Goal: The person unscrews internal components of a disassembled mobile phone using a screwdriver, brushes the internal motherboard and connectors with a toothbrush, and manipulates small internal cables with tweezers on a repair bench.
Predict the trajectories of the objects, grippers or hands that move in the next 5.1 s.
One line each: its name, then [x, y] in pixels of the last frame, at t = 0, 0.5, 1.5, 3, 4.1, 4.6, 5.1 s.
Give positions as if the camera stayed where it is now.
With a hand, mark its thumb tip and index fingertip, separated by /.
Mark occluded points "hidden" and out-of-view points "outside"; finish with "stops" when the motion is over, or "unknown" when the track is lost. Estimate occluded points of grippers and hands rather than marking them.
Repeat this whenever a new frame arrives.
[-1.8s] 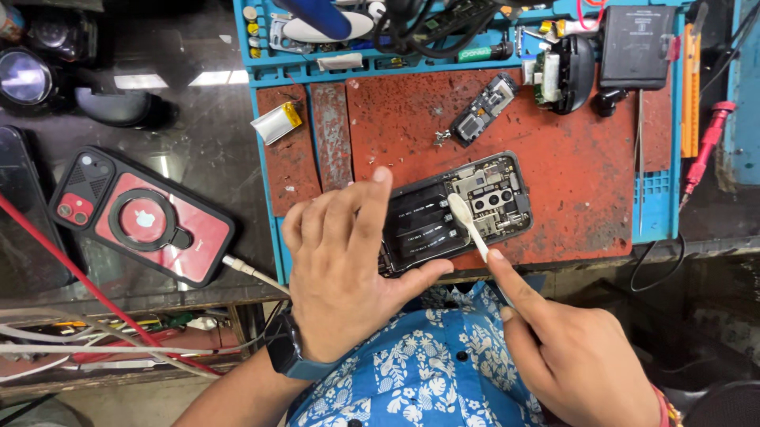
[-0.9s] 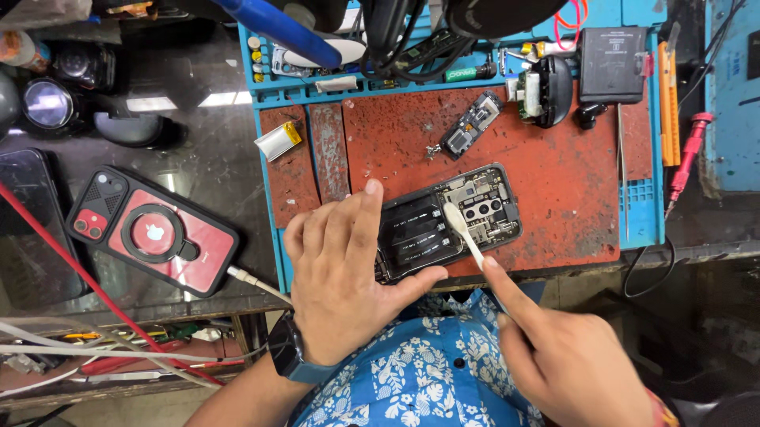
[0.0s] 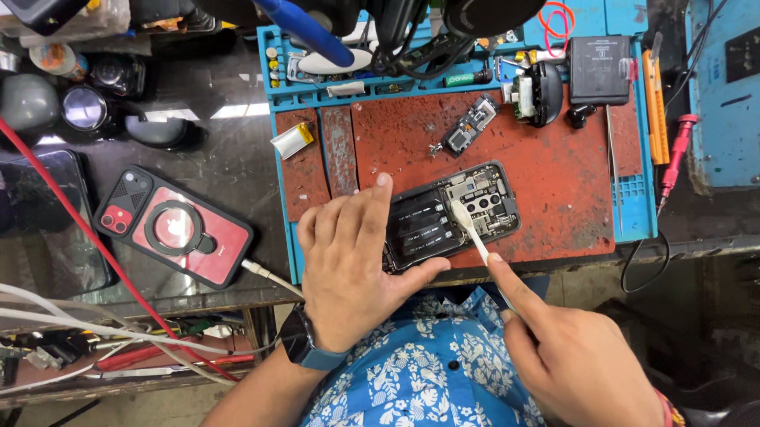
white toothbrush: [498, 282] [518, 266] [586, 259] [557, 233] [552, 237] [550, 235] [552, 244]
left hand: [444, 266]/[382, 174] [439, 263]/[388, 174] [438, 276]/[420, 187] [439, 271]/[418, 187] [481, 413]/[494, 383] [476, 390]/[487, 360] [488, 394]/[502, 363]
right hand: [505, 319]/[497, 249] [516, 300]/[519, 246] [619, 290]/[568, 248] [593, 264]/[546, 226] [585, 263]/[536, 227] [577, 256]/[540, 227] [572, 258]/[545, 233]

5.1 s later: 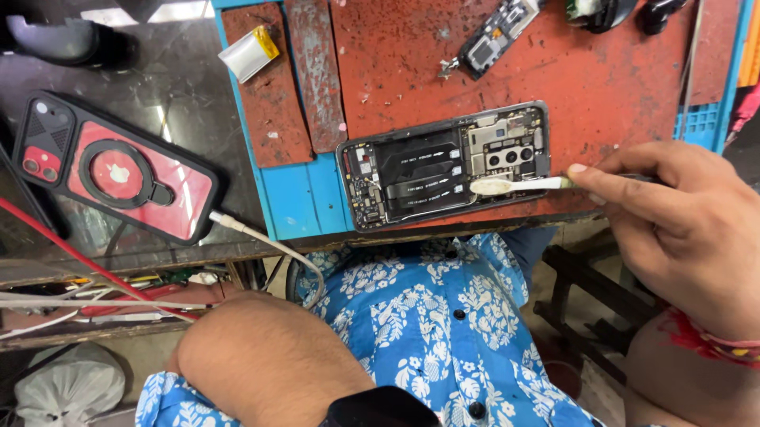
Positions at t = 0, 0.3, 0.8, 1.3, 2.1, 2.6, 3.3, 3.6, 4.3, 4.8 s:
white toothbrush: [584, 181] [581, 180] [613, 167] [584, 170] [575, 228] [560, 246] [622, 159] [620, 158] [621, 146] [630, 158]
left hand: [495, 374]/[515, 338] [509, 377]/[534, 340] [480, 290]/[490, 224] [460, 259]/[450, 175] [451, 232]/[448, 176] stops
right hand: [607, 197]/[577, 167] [608, 200]/[573, 168] [633, 195]/[590, 154] [625, 205]/[580, 159] [593, 262]/[570, 212] [577, 283]/[557, 228] [641, 197]/[615, 141] [638, 190]/[610, 135] [637, 177]/[616, 129] [629, 187]/[613, 135]

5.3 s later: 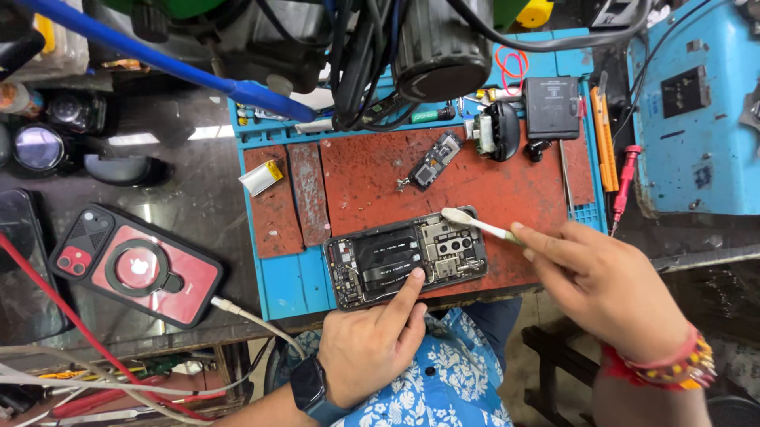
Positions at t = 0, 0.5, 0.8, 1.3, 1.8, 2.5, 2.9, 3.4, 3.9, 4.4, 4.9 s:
white toothbrush: [525, 242] [525, 243] [570, 227] [531, 222] [525, 218] [515, 219] [531, 215] [514, 221] [479, 300] [473, 303] [536, 267]
right hand: [537, 259]/[520, 226] [542, 260]/[519, 229] [578, 243]/[560, 213] [559, 252]/[519, 214] [562, 246]/[515, 210] [545, 246]/[504, 211] [561, 244]/[515, 207] [547, 246]/[504, 213] [500, 344]/[468, 280] [490, 345]/[467, 277] [545, 303]/[531, 246]

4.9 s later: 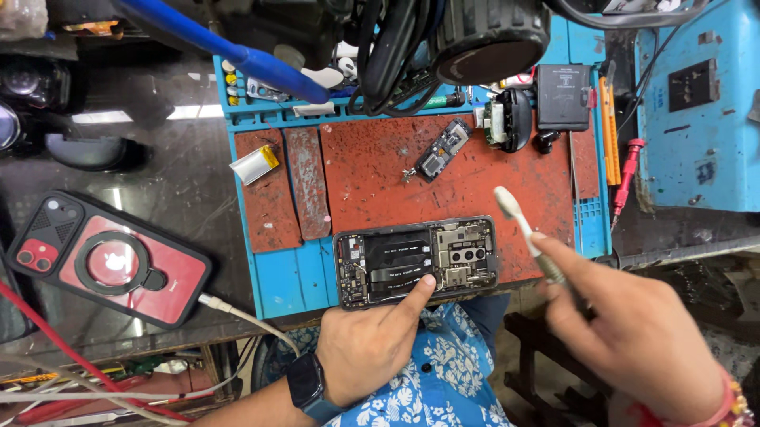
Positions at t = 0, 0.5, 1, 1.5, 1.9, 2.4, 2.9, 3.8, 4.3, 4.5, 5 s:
white toothbrush: [544, 261] [520, 287] [509, 288] [513, 312] [548, 316] [564, 278] [550, 289] [533, 288] [511, 338] [500, 355] [484, 341]
left hand: [413, 316]/[429, 274] [411, 315]/[431, 272] [414, 313]/[431, 273] [413, 314]/[430, 271] [415, 311]/[429, 268] [445, 333]/[459, 301] [459, 299]/[453, 257] [454, 302]/[447, 258] [448, 302]/[445, 255] [435, 306]/[440, 252] [434, 306]/[431, 248]
right hand: [552, 298]/[539, 239] [524, 325]/[512, 265] [512, 326]/[503, 263] [517, 347]/[515, 285] [545, 341]/[557, 293] [546, 301]/[574, 253] [536, 313]/[558, 267] [560, 322]/[521, 283] [521, 370]/[497, 315] [502, 381]/[482, 319] [480, 364]/[456, 294]

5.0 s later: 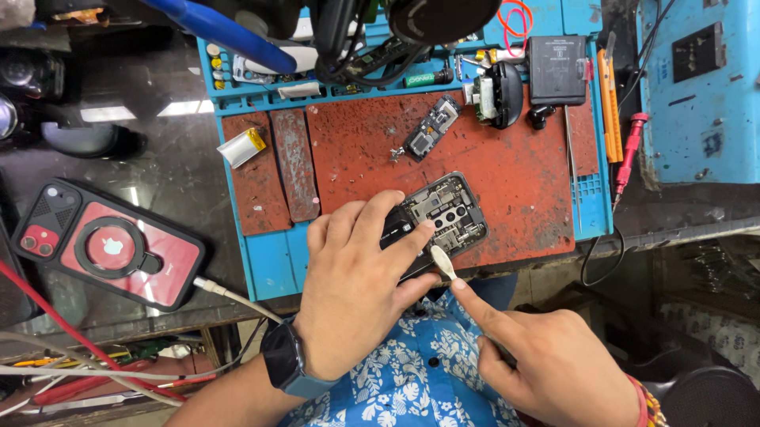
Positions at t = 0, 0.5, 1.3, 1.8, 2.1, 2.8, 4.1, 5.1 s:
white toothbrush: [484, 323] [483, 320] [477, 312] [476, 309] [478, 310] [502, 319] [513, 314] [562, 146]
right hand: [480, 346]/[455, 276] [486, 347]/[455, 277] [482, 343]/[453, 272] [483, 344]/[455, 275] [480, 340]/[451, 272] [502, 344]/[478, 271] [506, 342]/[490, 269] [573, 211]/[603, 159]

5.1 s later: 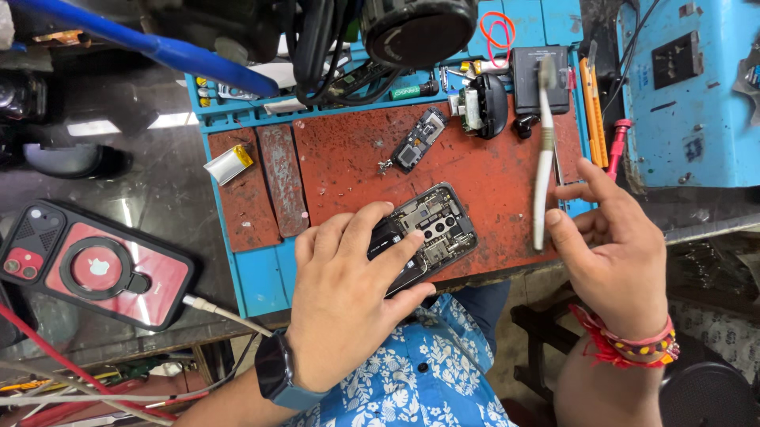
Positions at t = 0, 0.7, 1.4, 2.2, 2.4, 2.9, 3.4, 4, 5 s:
metal tweezers: [558, 166] [558, 166] [621, 191] [533, 288] [529, 286] [527, 284] [542, 276] [542, 267] [549, 255]
left hand: [425, 296]/[416, 239] [427, 294]/[417, 238] [431, 291]/[417, 236] [430, 289]/[416, 237] [431, 290]/[417, 235] [431, 290]/[420, 239] [417, 293]/[438, 254] stops
right hand: [558, 217]/[585, 165] [606, 186]/[611, 173] [606, 222]/[601, 200] [482, 282]/[500, 278] [480, 278]/[499, 276] [479, 276]/[497, 276] [490, 269]/[510, 264] [491, 259]/[508, 258] [491, 243]/[519, 232]

